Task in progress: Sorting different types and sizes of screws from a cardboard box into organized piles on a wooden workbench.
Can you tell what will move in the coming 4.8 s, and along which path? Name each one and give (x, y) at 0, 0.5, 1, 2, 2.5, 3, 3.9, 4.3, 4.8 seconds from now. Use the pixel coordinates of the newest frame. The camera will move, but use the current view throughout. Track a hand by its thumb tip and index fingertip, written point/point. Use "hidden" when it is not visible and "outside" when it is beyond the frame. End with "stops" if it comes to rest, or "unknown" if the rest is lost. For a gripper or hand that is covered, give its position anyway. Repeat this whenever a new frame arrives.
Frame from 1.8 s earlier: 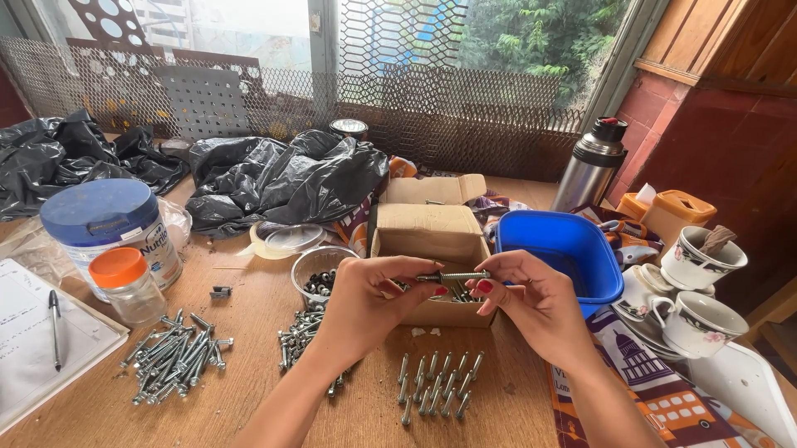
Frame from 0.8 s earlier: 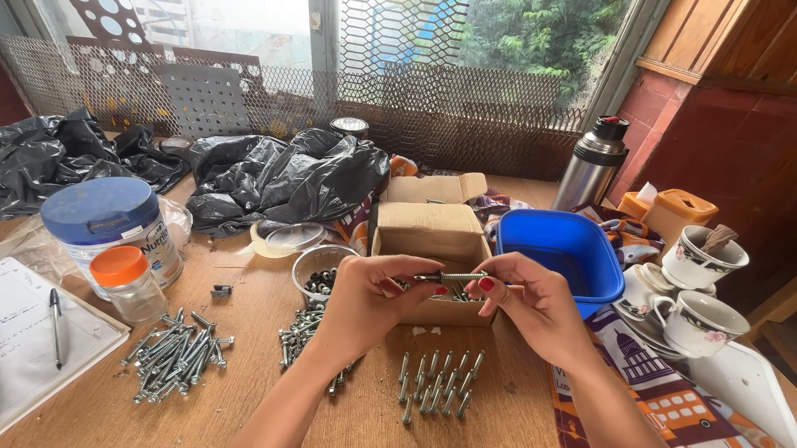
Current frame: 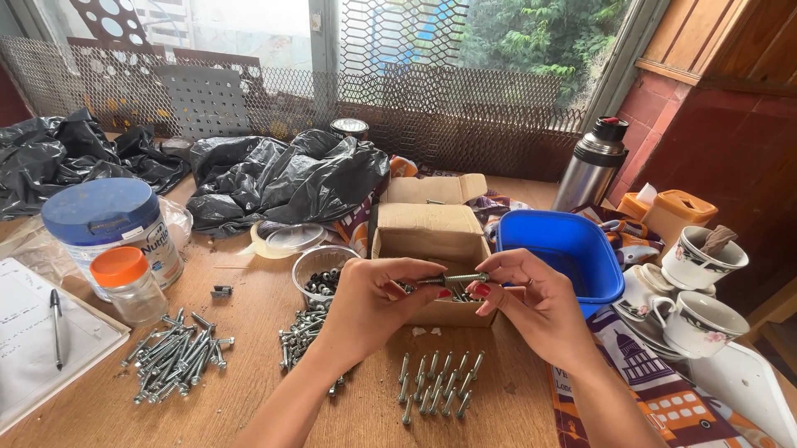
right hand: (483, 288)/(480, 273) (491, 275)/(485, 323) (481, 291)/(480, 274) (479, 294)/(479, 276) (486, 278)/(479, 320) (476, 293)/(476, 276) (479, 294)/(477, 275) (486, 284)/(476, 298) (475, 301)/(474, 274)

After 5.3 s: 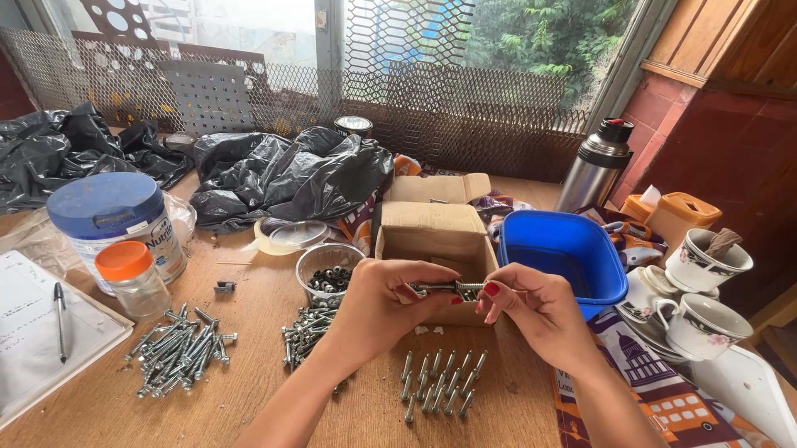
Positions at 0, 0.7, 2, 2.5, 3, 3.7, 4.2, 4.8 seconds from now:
long silver hex-head screw: (451, 286) (455, 285) (456, 293) (454, 285) (452, 290) (457, 291) (461, 302) (471, 286)
small black and metal washer: (457, 286) (457, 285) (464, 294) (459, 285) (461, 290) (463, 291) (472, 301) (470, 290)
left hand: (452, 297)/(460, 281) (451, 296)/(457, 278) (460, 305)/(466, 287) (454, 297)/(460, 279) (457, 301)/(463, 285) (457, 302)/(463, 286) (470, 315)/(474, 299) (466, 307)/(469, 281)
right hand: (489, 287)/(481, 300) (482, 300)/(483, 280) (494, 288)/(483, 309) (483, 299)/(483, 273) (487, 292)/(480, 295) (480, 303)/(478, 283) (493, 289)/(499, 336) (497, 288)/(485, 298)

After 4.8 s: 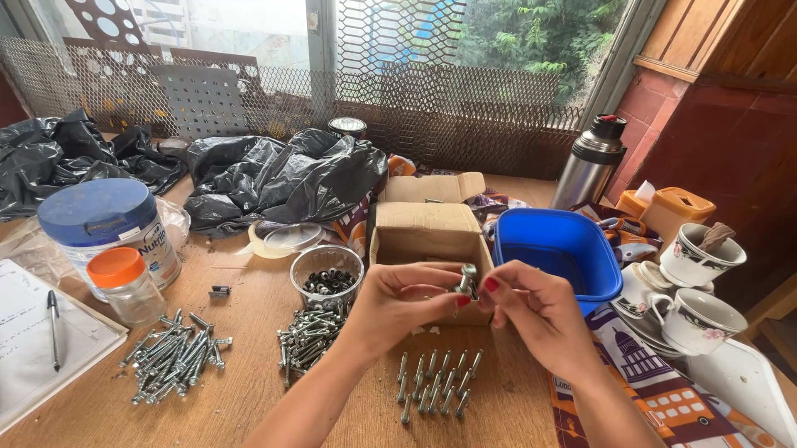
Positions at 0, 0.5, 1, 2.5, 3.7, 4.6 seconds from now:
long silver hex-head screw: (464, 285) (465, 283) (470, 288) (472, 293) (474, 300) (471, 299)
small black and metal washer: (463, 289) (463, 288) (469, 292) stops
left hand: (460, 306)/(462, 280) (460, 300)/(467, 278) (465, 305)/(470, 281) (468, 306)/(475, 286) stops
right hand: (491, 287)/(479, 297) (464, 310)/(450, 300) (456, 314)/(442, 289) (458, 322)/(450, 302) (457, 335)/(472, 315) (459, 324)/(459, 305)

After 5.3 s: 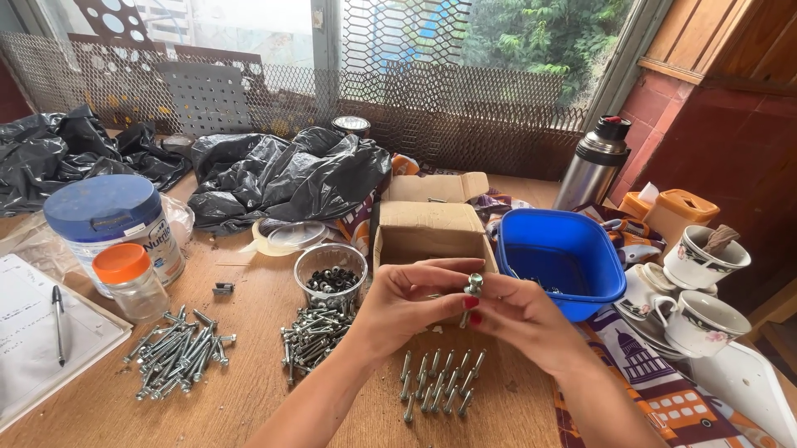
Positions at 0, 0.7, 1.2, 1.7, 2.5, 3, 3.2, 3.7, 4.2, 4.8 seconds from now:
right hand: (464, 317)/(441, 283) (467, 321)/(464, 298) (454, 337)/(444, 273) (464, 315)/(457, 317) (456, 328)/(449, 294) (467, 318)/(456, 299) (460, 325)/(449, 288) (466, 317)/(453, 303) stops

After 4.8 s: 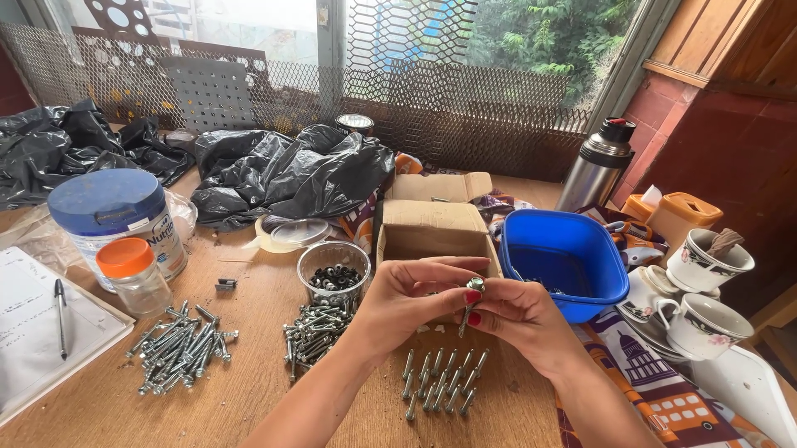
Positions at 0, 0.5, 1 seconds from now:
long silver hex-head screw: (470, 305) (472, 307) (506, 266)
small black and metal washer: (474, 286) (477, 289) (509, 257)
right hand: (470, 317)/(459, 298) (463, 322)/(455, 302) (500, 281)/(500, 266)

